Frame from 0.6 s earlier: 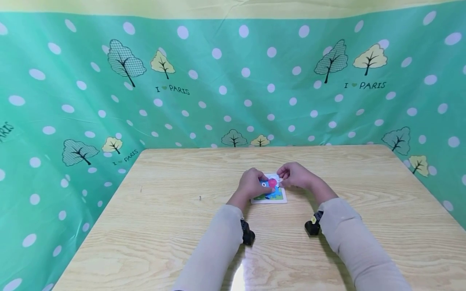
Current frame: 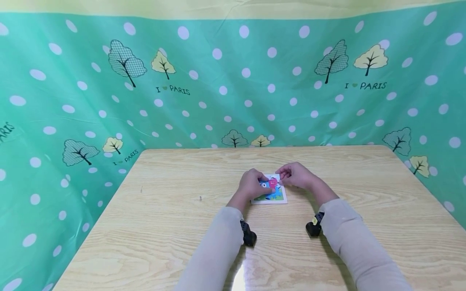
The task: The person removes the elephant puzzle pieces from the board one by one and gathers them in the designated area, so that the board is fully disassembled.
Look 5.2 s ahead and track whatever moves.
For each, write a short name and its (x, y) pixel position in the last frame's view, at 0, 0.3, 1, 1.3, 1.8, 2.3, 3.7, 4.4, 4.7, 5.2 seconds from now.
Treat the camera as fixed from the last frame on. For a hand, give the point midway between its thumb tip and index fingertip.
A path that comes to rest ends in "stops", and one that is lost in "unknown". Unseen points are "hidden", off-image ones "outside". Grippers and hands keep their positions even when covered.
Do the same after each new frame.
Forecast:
white puzzle piece with red ear patch: (275, 179) (276, 179) (283, 177) (288, 176) (292, 172) (292, 169) (295, 168) stops
right hand: (277, 179) (277, 179) (286, 178) (291, 176) (294, 172) (293, 168) (296, 167) (288, 168) (285, 171) (279, 184)

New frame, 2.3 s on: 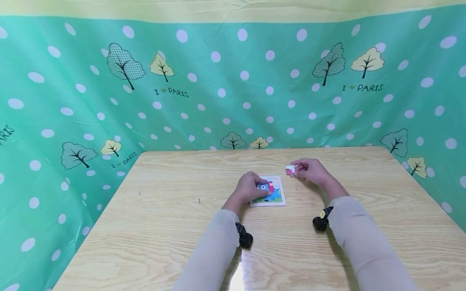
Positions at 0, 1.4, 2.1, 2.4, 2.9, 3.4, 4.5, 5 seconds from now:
left hand: (267, 189) (266, 189) (267, 188) (267, 189) (267, 189) (266, 194) (267, 198) (266, 198)
right hand: (292, 170) (295, 169) (287, 170) (284, 173) (278, 186) (276, 191) stops

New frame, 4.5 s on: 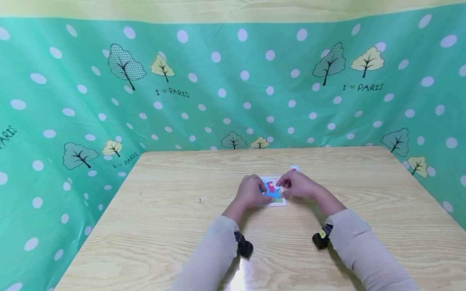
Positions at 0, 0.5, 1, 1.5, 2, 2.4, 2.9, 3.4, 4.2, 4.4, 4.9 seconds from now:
red, blue and white puzzle piece: (276, 190) (276, 188) (276, 188) (276, 188) (276, 188) (276, 188) (276, 187) (279, 185) (290, 181) (296, 179) (308, 173)
right hand: (278, 192) (278, 190) (279, 189) (277, 189) (278, 191) (278, 189) (279, 185) (280, 184) (292, 180) (298, 177) (309, 171)

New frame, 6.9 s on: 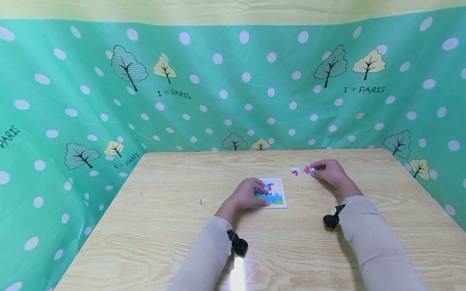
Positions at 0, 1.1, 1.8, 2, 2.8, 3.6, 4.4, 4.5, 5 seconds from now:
right hand: (311, 171) (300, 172) (290, 181) (289, 182) (280, 190) (276, 200) stops

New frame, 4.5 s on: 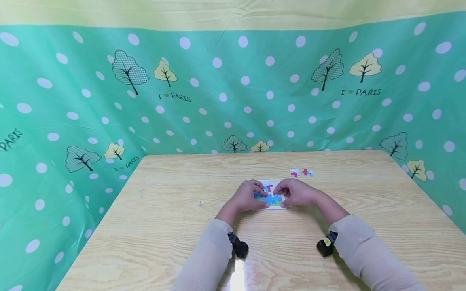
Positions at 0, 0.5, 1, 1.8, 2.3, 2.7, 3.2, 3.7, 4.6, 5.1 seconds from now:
blue and green puzzle piece: (277, 200) (277, 200) (277, 200) (280, 198) (285, 195) (292, 191) (299, 187) (306, 182) (322, 176) (327, 173)
right hand: (277, 202) (277, 202) (278, 202) (279, 201) (285, 196) (292, 192) (300, 188) (307, 182) (323, 177) (329, 175)

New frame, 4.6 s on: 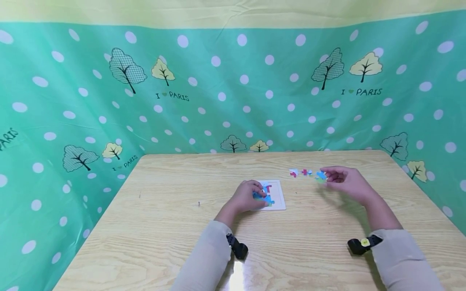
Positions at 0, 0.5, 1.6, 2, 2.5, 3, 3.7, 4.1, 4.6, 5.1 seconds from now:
right hand: (322, 178) (329, 175) (326, 175) (325, 174) (324, 174) (326, 172) (319, 172) (310, 174) (291, 179) (278, 182)

